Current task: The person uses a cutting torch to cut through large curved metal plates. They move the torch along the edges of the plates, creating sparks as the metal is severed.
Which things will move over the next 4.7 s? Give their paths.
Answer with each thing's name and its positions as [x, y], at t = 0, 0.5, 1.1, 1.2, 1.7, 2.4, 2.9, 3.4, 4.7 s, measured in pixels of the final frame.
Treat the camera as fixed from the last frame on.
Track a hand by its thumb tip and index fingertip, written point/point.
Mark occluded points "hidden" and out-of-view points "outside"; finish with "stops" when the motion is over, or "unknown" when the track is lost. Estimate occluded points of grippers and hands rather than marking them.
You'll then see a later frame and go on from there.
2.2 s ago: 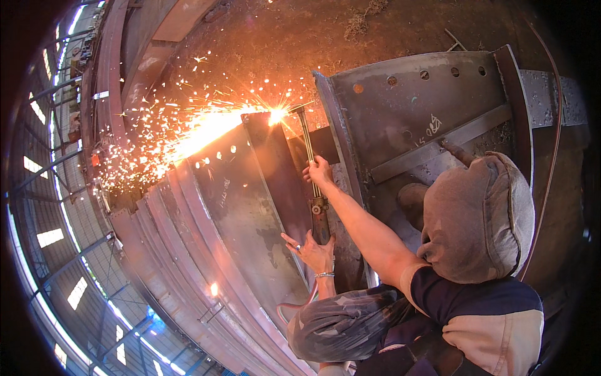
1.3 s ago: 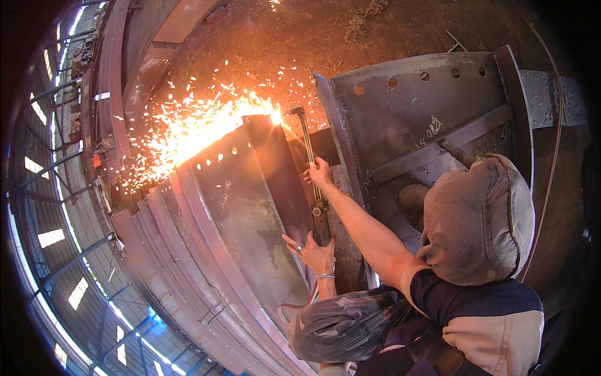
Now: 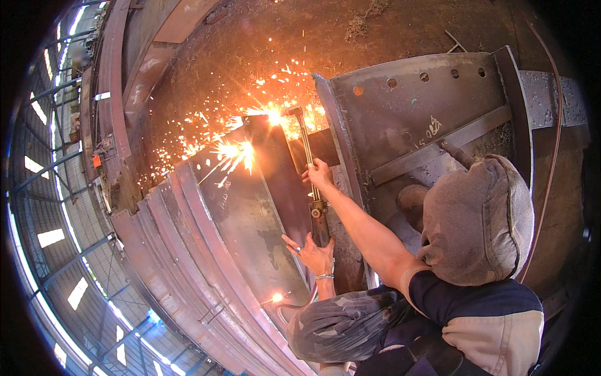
left hand: [334, 239]/[310, 234] [332, 239]/[308, 232] [326, 234]/[302, 226] [326, 234]/[304, 227] [314, 242]/[291, 231] [319, 249]/[297, 241] [325, 244]/[302, 238] stops
right hand: [311, 166]/[307, 167] [312, 162]/[313, 165] [312, 143]/[316, 144] [315, 141]/[318, 138] [308, 132]/[308, 134] [320, 150]/[318, 159] [308, 150]/[305, 158] stops

